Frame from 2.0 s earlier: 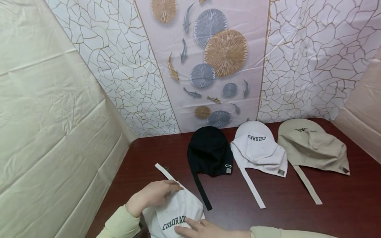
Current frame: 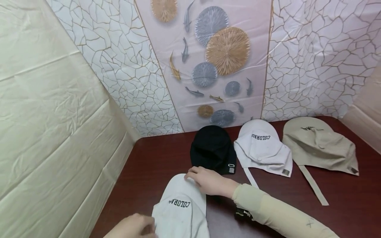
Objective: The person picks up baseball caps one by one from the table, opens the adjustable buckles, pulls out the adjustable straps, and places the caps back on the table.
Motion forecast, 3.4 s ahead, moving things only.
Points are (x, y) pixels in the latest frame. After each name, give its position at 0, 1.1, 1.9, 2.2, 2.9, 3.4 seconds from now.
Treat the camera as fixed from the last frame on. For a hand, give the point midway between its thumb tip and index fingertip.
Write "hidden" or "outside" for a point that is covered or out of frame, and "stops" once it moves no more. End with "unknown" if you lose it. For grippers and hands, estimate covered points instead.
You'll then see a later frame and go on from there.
off-white Colorado baseball cap: (180, 208) (176, 206) (171, 182) (171, 170) (171, 157) (172, 154)
left hand: (160, 232) (184, 223) (175, 187) (175, 174) (175, 162) (175, 159)
right hand: (194, 179) (193, 218) (183, 179) (183, 167) (182, 157) (182, 154)

